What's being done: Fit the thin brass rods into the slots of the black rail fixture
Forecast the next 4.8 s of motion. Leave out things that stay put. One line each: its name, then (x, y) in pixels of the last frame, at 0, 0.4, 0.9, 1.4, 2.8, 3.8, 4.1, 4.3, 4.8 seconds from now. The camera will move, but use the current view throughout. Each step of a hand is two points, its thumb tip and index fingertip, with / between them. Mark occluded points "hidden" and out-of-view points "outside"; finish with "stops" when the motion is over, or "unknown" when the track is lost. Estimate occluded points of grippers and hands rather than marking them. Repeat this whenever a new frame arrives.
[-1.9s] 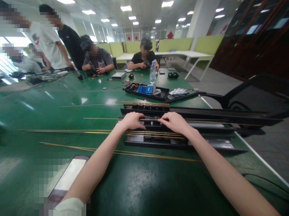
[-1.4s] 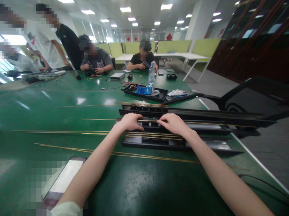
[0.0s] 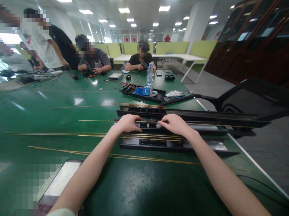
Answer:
right hand: (158, 122)/(161, 125) (159, 122)/(161, 125) (160, 122)/(163, 125) (161, 122)/(165, 125) (165, 122)/(167, 125) (164, 120)/(165, 122) (156, 121)/(158, 124) stops

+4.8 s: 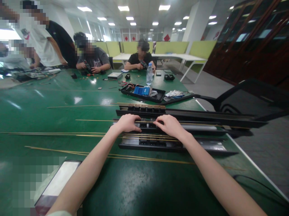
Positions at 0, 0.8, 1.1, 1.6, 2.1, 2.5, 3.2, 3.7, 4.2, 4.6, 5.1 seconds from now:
right hand: (154, 122)/(156, 124) (154, 122)/(157, 124) (154, 122)/(157, 124) (155, 122)/(158, 125) (159, 122)/(162, 125) (160, 122)/(163, 125) (162, 122)/(165, 125) (163, 122)/(167, 125) (165, 122)/(167, 125) (165, 122)/(167, 125) (163, 120)/(165, 122)

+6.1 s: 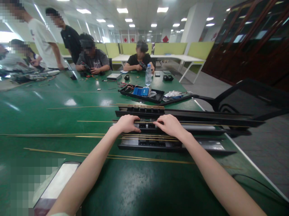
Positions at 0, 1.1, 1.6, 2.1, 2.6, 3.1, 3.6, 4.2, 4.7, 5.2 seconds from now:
right hand: (154, 122)/(157, 125) (153, 122)/(156, 125) (153, 122)/(156, 125) (153, 122)/(156, 125) (153, 122)/(156, 125) (154, 122)/(157, 125) (154, 122)/(158, 125) (156, 121)/(160, 124) (157, 122)/(161, 125) (160, 122)/(164, 125)

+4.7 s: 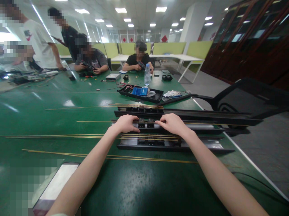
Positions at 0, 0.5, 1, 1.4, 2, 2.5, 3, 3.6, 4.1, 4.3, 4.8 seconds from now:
right hand: (156, 121)/(160, 125) (159, 121)/(163, 125) (161, 121)/(164, 125) (163, 121)/(165, 125) (164, 122)/(166, 125) (157, 120)/(160, 122) (152, 121)/(154, 125) stops

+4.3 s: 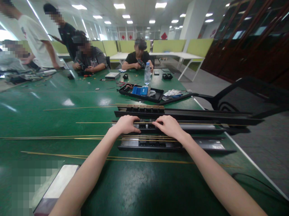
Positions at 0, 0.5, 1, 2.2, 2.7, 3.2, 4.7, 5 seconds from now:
right hand: (153, 122)/(155, 125) (153, 122)/(155, 125) (153, 122)/(156, 125) (153, 122)/(155, 126) (155, 122)/(158, 126) (157, 122)/(160, 126) (165, 123)/(165, 126) (164, 123)/(164, 125)

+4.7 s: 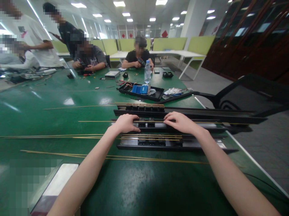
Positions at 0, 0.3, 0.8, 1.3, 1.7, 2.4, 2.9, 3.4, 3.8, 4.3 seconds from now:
right hand: (165, 121)/(164, 124) (164, 122)/(164, 124) (152, 121)/(154, 124) (152, 122)/(155, 124) (152, 121)/(155, 124) (152, 120)/(156, 124) (153, 120)/(157, 124) (154, 121)/(158, 124) stops

